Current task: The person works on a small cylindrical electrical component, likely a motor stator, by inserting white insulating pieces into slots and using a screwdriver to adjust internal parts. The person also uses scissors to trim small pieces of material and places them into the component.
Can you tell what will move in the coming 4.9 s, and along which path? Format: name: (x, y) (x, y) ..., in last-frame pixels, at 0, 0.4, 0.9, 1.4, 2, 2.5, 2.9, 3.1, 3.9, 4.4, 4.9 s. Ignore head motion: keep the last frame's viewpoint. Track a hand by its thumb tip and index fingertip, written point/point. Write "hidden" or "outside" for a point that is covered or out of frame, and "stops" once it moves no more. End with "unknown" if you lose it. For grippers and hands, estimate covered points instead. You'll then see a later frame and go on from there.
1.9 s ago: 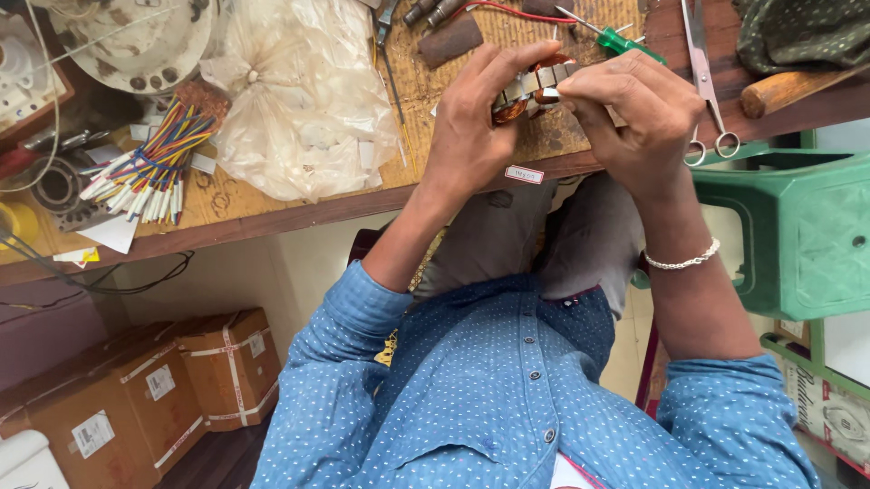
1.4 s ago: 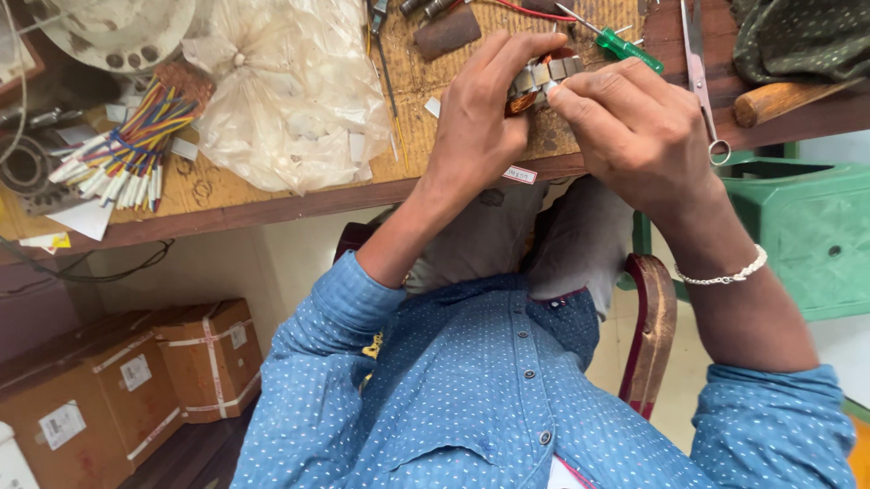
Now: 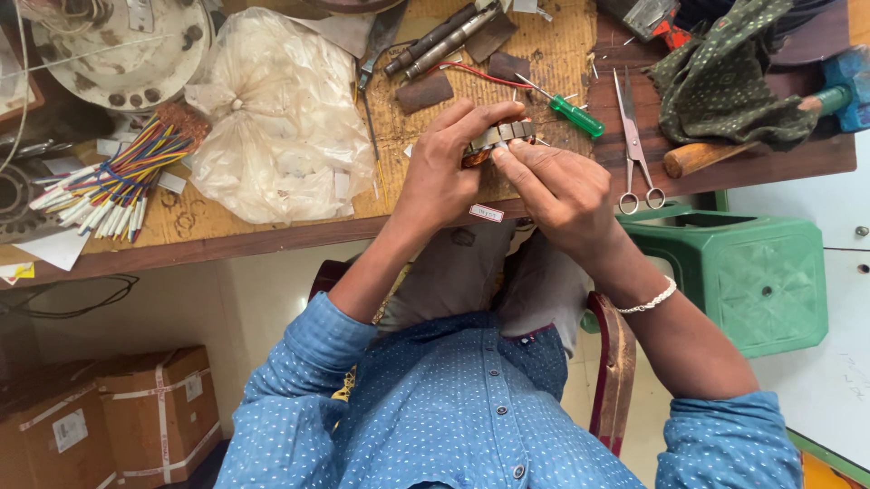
copper-wound motor stator: (500, 139) (488, 158) (504, 168) (507, 166) (512, 167) (512, 167) (517, 165) (513, 166) stops
small white insulating piece: (500, 147) (495, 176) (509, 182) (510, 178) (514, 179) (514, 180) (514, 178) (512, 179) hidden hidden hidden
left hand: (484, 154)/(517, 105) (499, 189)/(505, 107) (508, 202)/(504, 144) (514, 188)/(513, 137) (517, 187)/(517, 143) (513, 186)/(513, 142) (514, 185)/(516, 141) (511, 179)/(513, 140) (514, 195)/(516, 159) (514, 196)/(521, 152) (516, 189)/(522, 147)
right hand: (518, 175)/(501, 149) (490, 184)/(503, 156) (509, 189)/(523, 125) (514, 177)/(533, 119) (522, 178)/(538, 122) (523, 183)/(536, 119) (513, 184)/(532, 121) (514, 187)/(526, 126) (513, 198)/(522, 142) (519, 194)/(528, 131) (514, 195)/(523, 129)

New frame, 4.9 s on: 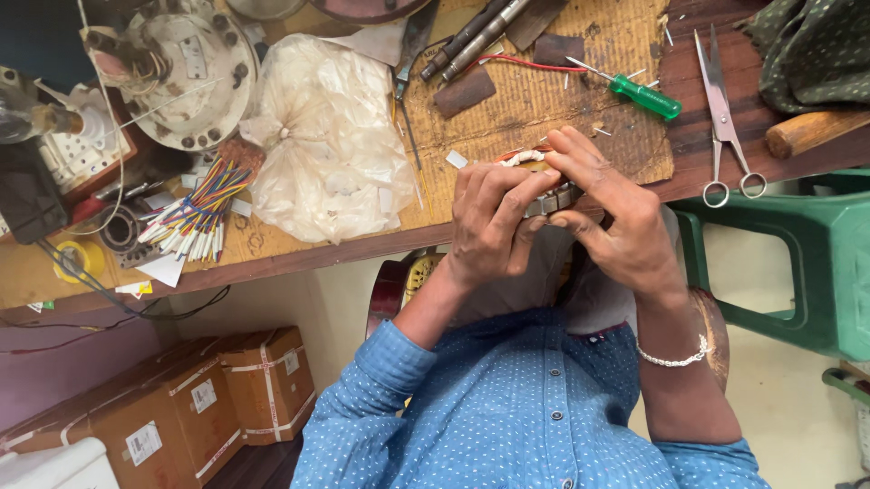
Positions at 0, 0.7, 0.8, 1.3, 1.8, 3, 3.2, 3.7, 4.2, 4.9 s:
copper-wound motor stator: (544, 194) (547, 177) (548, 179) (547, 180) (542, 152) (555, 143) (545, 140) (545, 128) (542, 128) (531, 136)
left hand: (547, 211)/(550, 169) (544, 199)/(536, 169) (547, 205)/(537, 174) (552, 218)/(536, 154) (533, 185)/(494, 103) (552, 160)/(561, 105) (546, 146)/(549, 96) (545, 140)/(555, 82) (550, 139)/(554, 90) (546, 153)/(545, 109)
right hand: (544, 219)/(553, 148) (553, 205)/(588, 120) (556, 206)/(588, 127) (561, 204)/(579, 137) (591, 163)/(595, 111) (572, 159)/(580, 152) (564, 142)/(569, 141) (563, 174)/(581, 131) (561, 166)/(580, 126) (561, 140)/(548, 140)

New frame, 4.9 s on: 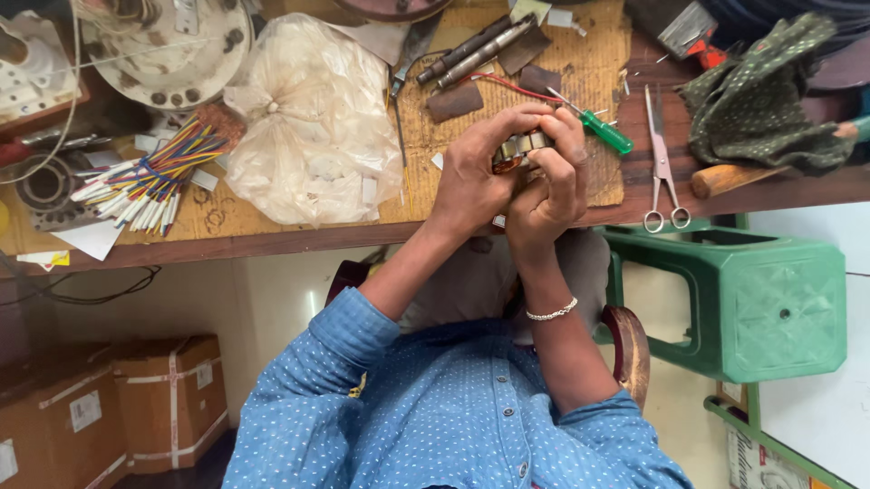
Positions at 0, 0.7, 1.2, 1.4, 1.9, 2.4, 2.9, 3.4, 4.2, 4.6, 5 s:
steel scissors: (661, 160) (661, 160) (661, 160) (661, 160) (661, 160) (661, 176) (650, 225) (526, 282) (520, 286) (600, 257) (645, 185)
small white insulating piece: hidden hidden hidden hidden (365, 169) (340, 210) (486, 247) (527, 247) (519, 250) (515, 238) (486, 268)
left hand: (532, 167)/(538, 125) (519, 197)/(524, 115) (337, 207)/(333, 190) (346, 185)/(337, 171) (352, 158)/(350, 144) (338, 215)/(329, 192) (478, 244)/(483, 228) (520, 241)/(523, 236) (514, 239)/(516, 236) (501, 234)/(502, 228) (482, 268)/(478, 256)
right hand: (545, 156)/(537, 154) (548, 189)/(565, 141) (628, 182)/(634, 176) (670, 204)/(664, 200) (690, 230)/(683, 221) (657, 225)/(687, 207) (625, 268)/(644, 237) (516, 369)/(494, 319) (513, 370)/(497, 333) (570, 309)/(557, 287) (663, 230)/(665, 203)

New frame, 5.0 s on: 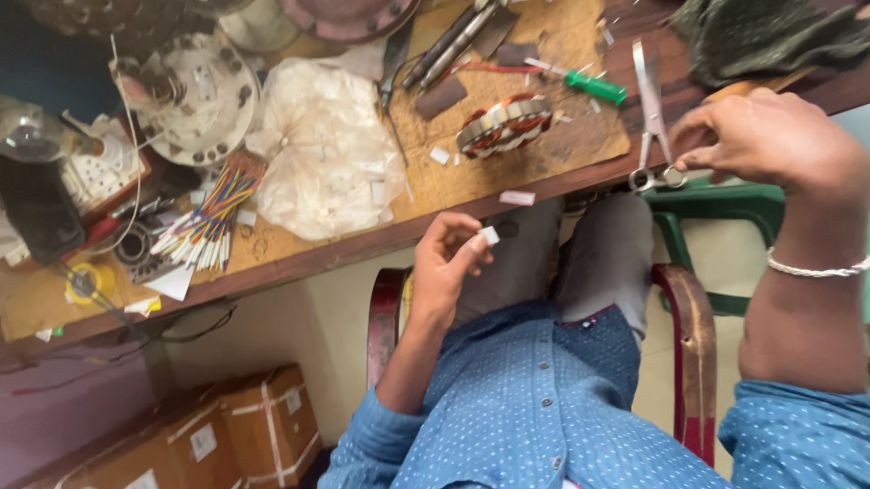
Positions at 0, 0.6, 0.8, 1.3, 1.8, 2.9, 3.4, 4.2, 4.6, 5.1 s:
small white insulating piece: (489, 235) (499, 243) (511, 250) (505, 254) (505, 236) (515, 232) (503, 246) (502, 237) (533, 219) (522, 239)
left hand: (484, 236)/(480, 225) (491, 244)/(489, 240) (501, 260)/(501, 245) (497, 259)/(502, 247) (494, 242)/(493, 227) (502, 240)/(507, 229) (497, 251)/(499, 242) (491, 244)/(492, 235) (489, 236)/(496, 238) (511, 254)/(516, 228)
right hand: (680, 160)/(681, 131) (508, 245)/(506, 230) (523, 254)/(520, 247) (510, 253)/(514, 250) (511, 238)/(512, 225) (520, 234)/(527, 227) (512, 247)/(511, 241) (506, 248)/(506, 227) (547, 222)/(540, 211) (535, 233)/(530, 230)

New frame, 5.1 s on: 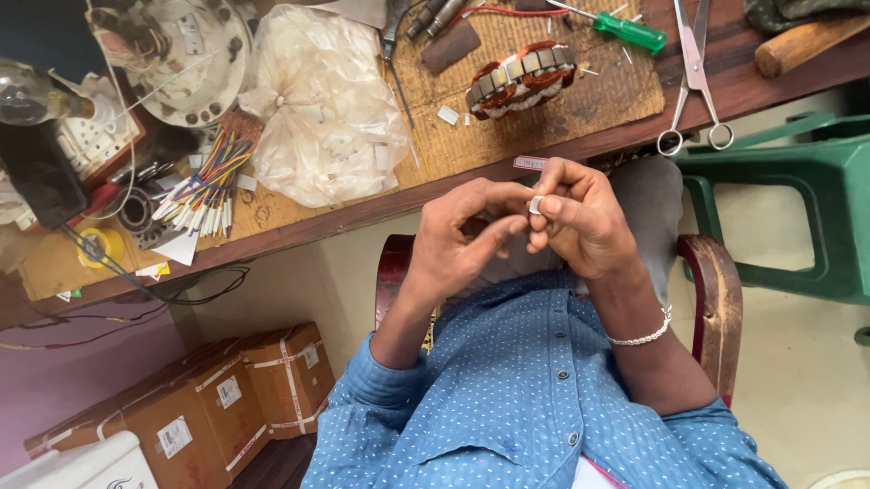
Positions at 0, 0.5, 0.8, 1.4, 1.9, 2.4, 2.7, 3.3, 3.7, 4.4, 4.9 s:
copper-wound motor stator: (521, 80) (521, 80) (521, 80) (521, 80) (521, 80) (521, 80) (505, 41) (506, 27) (536, 39) stops
small white insulating piece: (536, 205) (514, 226) (506, 233) (523, 203) (534, 202) (576, 60) (521, 76) (521, 56) (560, 15) (557, 37) (554, 37)
left hand: (522, 221)/(529, 192) (510, 234)/(505, 221) (499, 237)/(487, 233) (520, 212)/(514, 197) (527, 208)/(534, 189) (522, 107)/(506, 26) (517, 60)/outside (513, 46)/outside (551, 51)/outside (540, 52)/outside (532, 56)/outside
right hand: (551, 199)/(546, 195) (529, 223)/(532, 222) (515, 232)/(518, 232) (544, 207)/(539, 200) (546, 210)/(551, 197) (580, 68)/(589, 54) (528, 64)/(534, 64) (528, 53)/(540, 50) (573, 14)/(586, 7) (571, 32)/(573, 26) (571, 32)/(572, 24)

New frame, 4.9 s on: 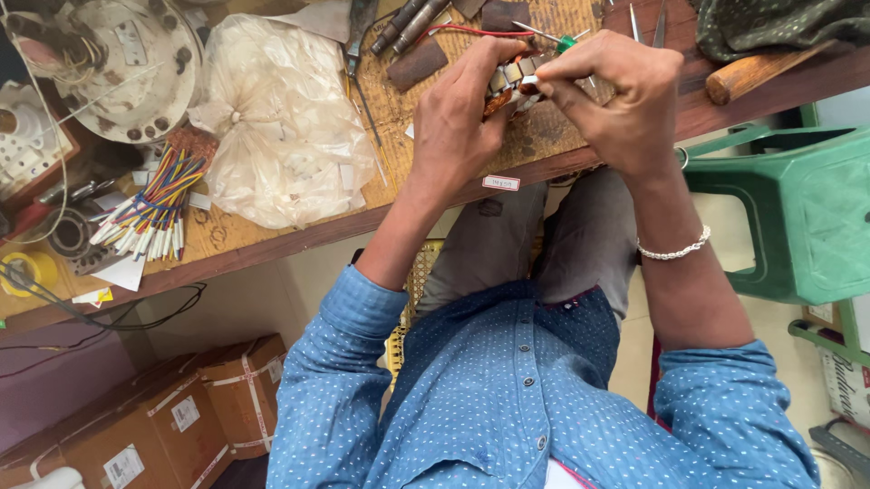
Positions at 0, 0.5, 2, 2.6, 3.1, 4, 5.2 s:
copper-wound motor stator: (513, 84) (496, 93) (485, 100) (504, 118) (512, 111) (536, 101) (496, 116)
small white insulating piece: (529, 82) (517, 91) (504, 104) (507, 131) (492, 134) hidden hidden
silver metal shaft: (420, 23) (420, 23) (420, 23) (420, 23) (420, 23) (420, 23) (437, 18)
left hand: (507, 96)/(517, 45) (510, 101)/(512, 50) (497, 112)/(502, 60) (502, 141)/(514, 79) (508, 139)/(492, 87) (503, 129)/(499, 82) (515, 161)/(495, 90)
right hand: (545, 78)/(547, 72) (545, 101)/(527, 95) (524, 120)/(503, 107) (514, 138)/(530, 69) (508, 134)/(517, 67) (522, 128)/(526, 66) outside

